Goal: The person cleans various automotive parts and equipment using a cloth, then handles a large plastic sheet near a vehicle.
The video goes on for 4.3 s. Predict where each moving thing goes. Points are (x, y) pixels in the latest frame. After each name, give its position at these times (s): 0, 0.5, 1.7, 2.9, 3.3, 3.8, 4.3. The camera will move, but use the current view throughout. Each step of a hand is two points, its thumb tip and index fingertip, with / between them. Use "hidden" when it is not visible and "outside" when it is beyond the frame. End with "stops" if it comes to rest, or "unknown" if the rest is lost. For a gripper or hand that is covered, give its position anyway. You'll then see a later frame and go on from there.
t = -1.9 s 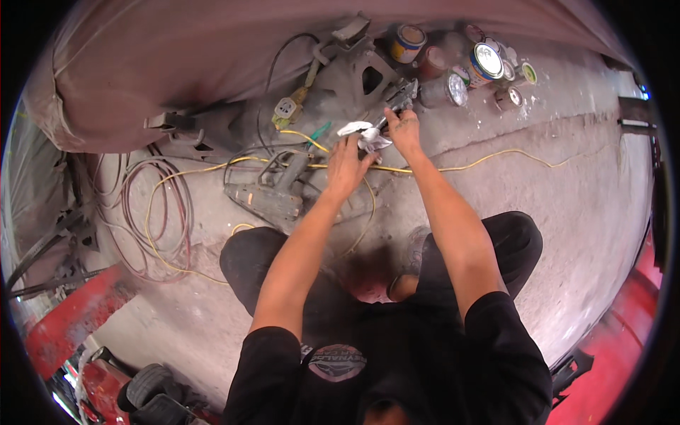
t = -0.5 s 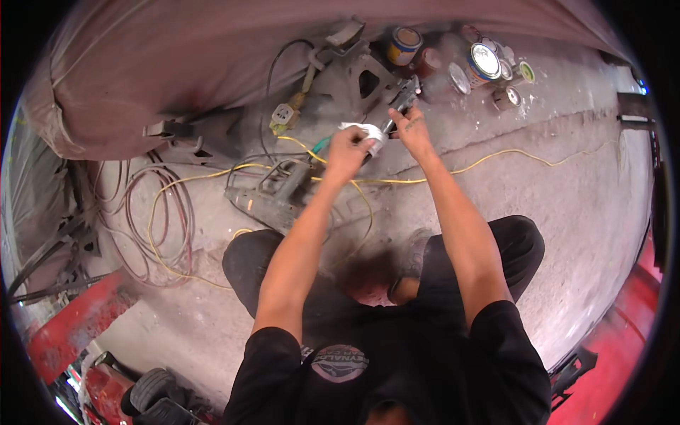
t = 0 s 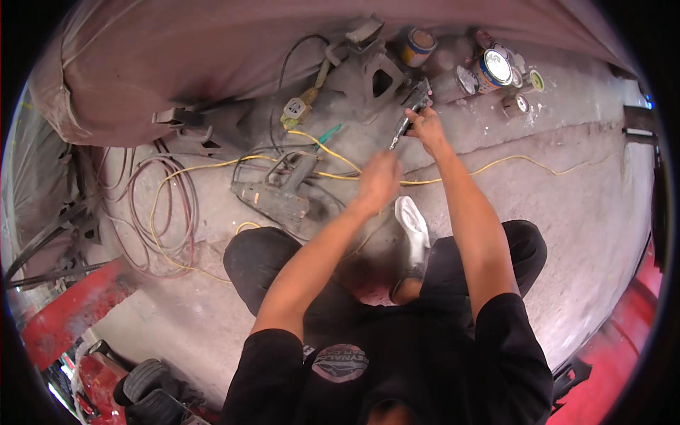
long reddish air hose: (159, 207) (159, 207) (389, 142) (362, 159) (365, 166) (199, 158) (223, 161)
left hand: (401, 170)/(397, 161) (392, 138)/(393, 149) (398, 134)/(395, 144) (405, 136)/(400, 140) (410, 154)/(404, 149) (208, 161)/(203, 157) (219, 173)/(219, 158)
right hand: (405, 110)/(405, 112) (404, 114)/(406, 115) (406, 111)/(409, 111) (412, 108)/(415, 107) (413, 110)/(415, 108) (407, 128)/(419, 122) (427, 108)/(434, 92)

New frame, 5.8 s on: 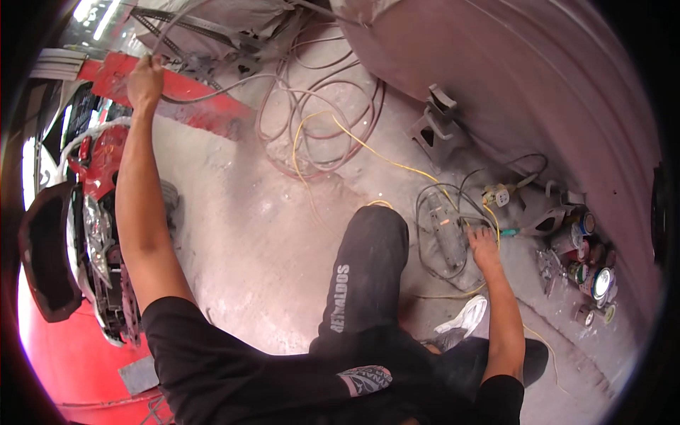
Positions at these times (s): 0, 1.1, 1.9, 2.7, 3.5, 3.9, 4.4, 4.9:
long reddish air hose: (154, 69) hidden outside (134, 415) (129, 403) (111, 409) (113, 410) (117, 414)

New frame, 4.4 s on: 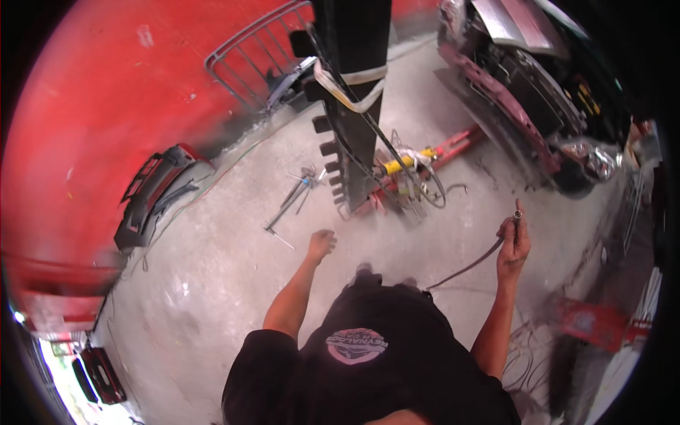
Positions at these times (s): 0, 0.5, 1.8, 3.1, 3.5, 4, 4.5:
long reddish air hose: (483, 256) (472, 248) (507, 190) (456, 163) stops
left hand: (333, 233)/(336, 233) (307, 143)/(313, 141) (463, 197)/(457, 200) (408, 150)/(405, 151) (407, 157)/(406, 152) (412, 158)/(407, 159) (414, 156)/(409, 158)
right hand: (513, 223)/(519, 205) (505, 201)/(508, 192) (529, 181)/(529, 173) (409, 158)/(414, 155) (411, 160)/(412, 157) (416, 160)/(418, 158) (418, 163)/(419, 161)

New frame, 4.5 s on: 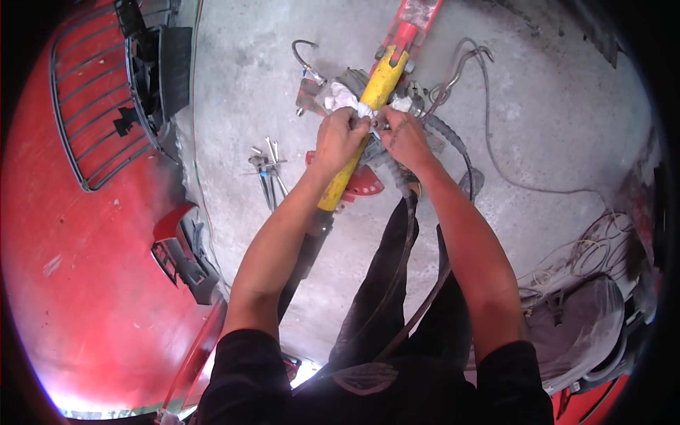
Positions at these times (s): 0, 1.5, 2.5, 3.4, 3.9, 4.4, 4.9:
long reddish air hose: (457, 66) (466, 74) (475, 81) (559, 150) (560, 174) (494, 105) (493, 263)
long white rag: (363, 107) (369, 137) (367, 100) (362, 104) (362, 104) (382, 97) (440, 233)
hydraulic foot pump: (354, 89) (354, 89) (354, 89) (354, 89) (354, 89) (364, 106) (400, 158)
black hydraulic hose: (420, 308) (420, 308) (420, 308) (420, 308) (420, 308) (378, 316) (387, 371)
left hand: (363, 121)/(356, 126) (351, 128)/(353, 110) (299, 112)/(307, 114) (487, 174)/(485, 169) (390, 238)/(395, 231) (391, 148)/(397, 150) (423, 222)/(424, 227)
right hand: (380, 126)/(379, 118) (379, 142)/(380, 128) (395, 130)/(400, 125) (489, 204)/(490, 187) (485, 211)/(476, 186) (403, 133)/(390, 122) (465, 242)/(464, 230)

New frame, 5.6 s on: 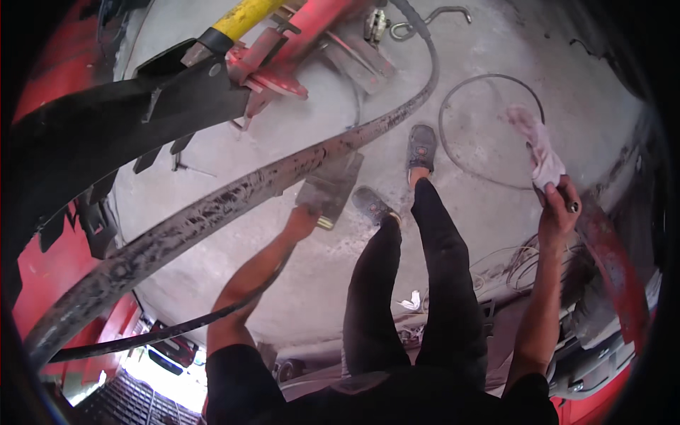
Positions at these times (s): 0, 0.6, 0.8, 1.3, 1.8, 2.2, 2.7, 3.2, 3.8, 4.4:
long reddish air hose: (494, 76) (518, 138) (539, 161) (553, 422) outside hidden hidden hidden hidden hidden
long white rag: (539, 149) (460, 186) (456, 204) outside outside hidden hidden hidden hidden hidden
hydraulic foot pump: (331, 183) (318, 175) (321, 177) (285, 178) stops
black hydraulic hose: (202, 321) (182, 287) (162, 270) hidden hidden hidden hidden hidden hidden hidden
left hand: (320, 211)/(311, 212) (296, 198)/(289, 192) (283, 210)/(287, 203) (132, 279)/(159, 254) (30, 321)/(21, 289) unknown
right hand: (555, 184)/(552, 178) (479, 230)/(488, 230) (473, 244)/(484, 242) outside/(464, 417) unknown

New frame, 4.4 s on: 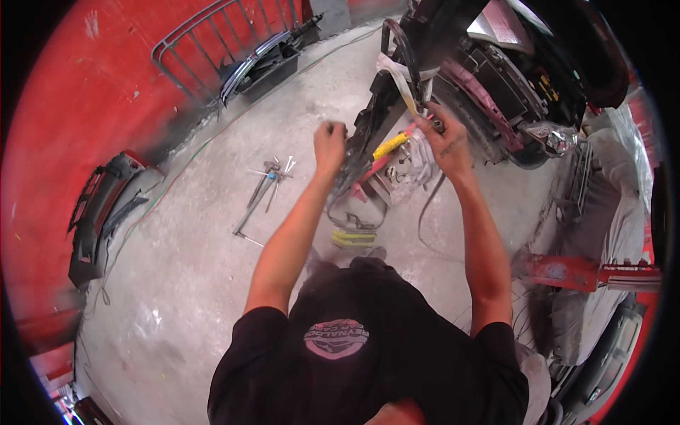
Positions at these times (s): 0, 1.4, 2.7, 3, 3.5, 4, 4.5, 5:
long reddish air hose: (425, 210) (418, 218) (417, 268) (387, 288) (393, 289) (394, 288) (391, 284) (390, 279)
long white rag: (416, 165) (415, 188) (417, 316) (365, 269) stops
black hydraulic hose: (409, 64) (353, 151) (280, 171) stops
left hand: (345, 125)/(348, 128) (353, 178)/(345, 177) (321, 257)/(317, 256) (351, 226)/(347, 217) (353, 228)/(345, 219) (347, 251)/(352, 233) (350, 242)/(361, 231) (341, 250)/(343, 242)
right hand: (418, 116)/(425, 107) (418, 161)/(427, 148) (415, 300)/(417, 299) (353, 270)/(357, 265) (352, 272)/(355, 267) (354, 267)/(355, 267) (352, 269)/(353, 266) (357, 271)/(359, 268)

